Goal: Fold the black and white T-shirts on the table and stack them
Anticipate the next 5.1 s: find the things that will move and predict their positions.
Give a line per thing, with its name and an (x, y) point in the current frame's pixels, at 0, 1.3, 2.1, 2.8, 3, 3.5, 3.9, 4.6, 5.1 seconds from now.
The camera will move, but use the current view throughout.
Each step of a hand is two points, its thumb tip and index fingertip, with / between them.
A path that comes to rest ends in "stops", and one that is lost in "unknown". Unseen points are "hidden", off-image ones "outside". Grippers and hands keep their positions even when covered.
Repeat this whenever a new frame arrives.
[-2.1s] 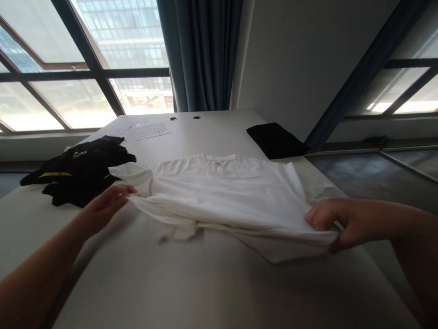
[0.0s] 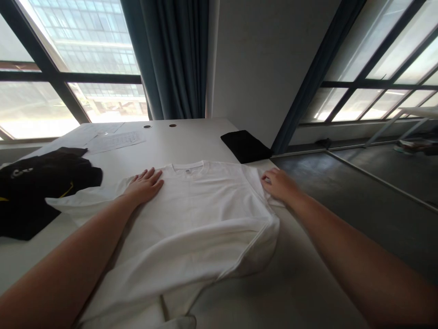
white T-shirt: (188, 224) (190, 226) (195, 222) (185, 224) (183, 232) (189, 324) (193, 257) (201, 244) (199, 242)
left hand: (162, 181)/(160, 172) (161, 180)/(160, 170) (168, 181)/(166, 170) outside/(150, 320) (108, 328)/(125, 314) unknown
right hand: (262, 180)/(262, 179) (308, 199)/(300, 203) (255, 189)/(253, 179) (252, 258)/(235, 250) (257, 256)/(249, 260) (329, 270)/(334, 284) (236, 258)/(224, 231) (244, 182)/(245, 174) (262, 177)/(268, 170)

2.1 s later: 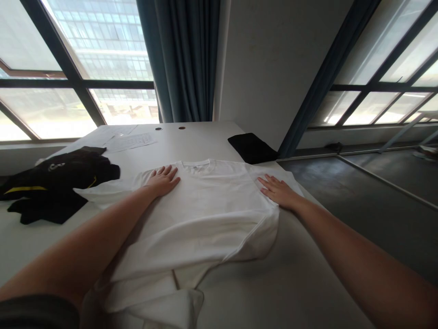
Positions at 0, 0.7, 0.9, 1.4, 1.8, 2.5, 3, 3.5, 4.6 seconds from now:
white T-shirt: (202, 218) (195, 215) (194, 220) (202, 289) (202, 246) (208, 237) (206, 236) (200, 233) (199, 246)
left hand: (178, 178)/(176, 168) (152, 311)/(166, 293) (133, 294)/(145, 285) outside (163, 272)/(172, 243) (167, 196)/(166, 187) (147, 190)/(136, 185) unknown
right hand: (261, 188)/(259, 179) (257, 249)/(241, 241) (261, 246)/(253, 249) (329, 260)/(334, 274) (241, 250)/(231, 225) (250, 181)/(251, 174) (268, 177)/(274, 171) (277, 180)/(286, 178) (278, 167)/(266, 158)

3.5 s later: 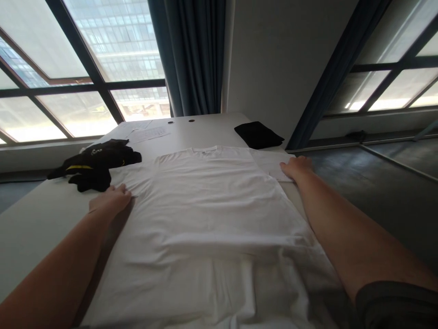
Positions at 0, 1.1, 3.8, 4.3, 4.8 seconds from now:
right hand: (280, 163)/(290, 162) (277, 148)/(266, 141) (257, 153)/(251, 153) (251, 156)/(247, 156) (235, 164)/(235, 156)

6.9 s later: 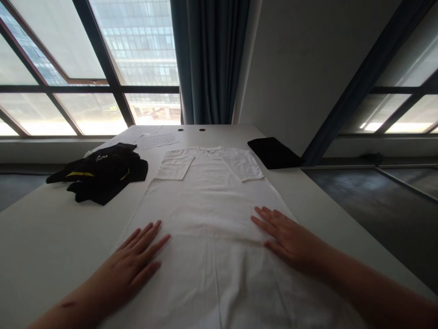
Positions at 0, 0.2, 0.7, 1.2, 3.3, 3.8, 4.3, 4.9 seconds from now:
white T-shirt: (211, 208) (211, 208) (212, 222) (209, 225) (203, 188) (205, 205) (219, 209) (213, 206)
left hand: (155, 262)/(167, 236) (153, 273)/(167, 247) (128, 305)/(150, 270) (91, 308)/(113, 271) outside outside outside (183, 302)/(197, 261)
right hand: (264, 242)/(250, 220) (269, 270)/(252, 240) (295, 300)/(271, 263) (305, 281)/(286, 263) (160, 165)/(161, 159) (179, 149)/(179, 151) (202, 162)/(203, 156) (201, 159)/(204, 154)

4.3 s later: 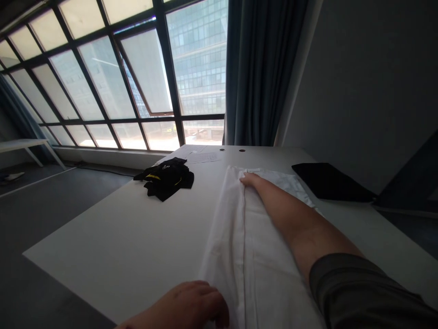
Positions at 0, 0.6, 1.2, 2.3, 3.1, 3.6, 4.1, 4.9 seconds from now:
white T-shirt: (257, 228) (250, 224) (258, 228) (269, 232) (263, 224) (259, 226) (250, 222) (245, 221)
left hand: outside (217, 302)/(232, 269) (234, 254)/(232, 230) outside/(346, 327) (328, 299)/(339, 303) (350, 323)/outside (244, 281)/(258, 291) outside
right hand: (241, 180)/(243, 175) (241, 177)/(244, 172) (245, 204)/(240, 193) (303, 186)/(295, 182) (287, 187)/(283, 182) (291, 187)/(288, 181) (257, 180)/(258, 174) (255, 188)/(251, 184)

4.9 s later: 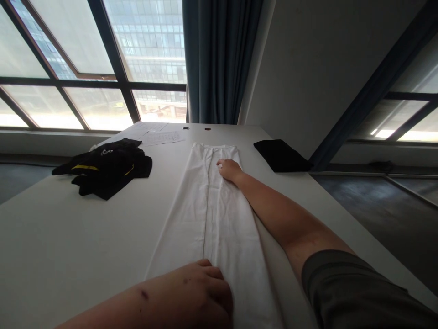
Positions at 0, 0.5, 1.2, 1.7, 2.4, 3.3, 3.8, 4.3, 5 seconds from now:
white T-shirt: (212, 206) (213, 205) (220, 197) (221, 196) (223, 199) (227, 204) (222, 203) stops
left hand: outside (209, 259)/(216, 242) (205, 215)/(210, 202) (208, 322)/(218, 256) (169, 245)/(190, 245) (191, 207)/(188, 210) (190, 197)/(189, 197) (184, 204)/(182, 198) (188, 205)/(190, 196)
right hand: (221, 168)/(217, 165) (219, 168)/(217, 163) (232, 176)/(230, 169) (250, 325)/(222, 255) (297, 271)/(263, 256) (274, 206)/(265, 211) (255, 204)/(254, 205) (256, 203)/(259, 204) (260, 204)/(264, 208)

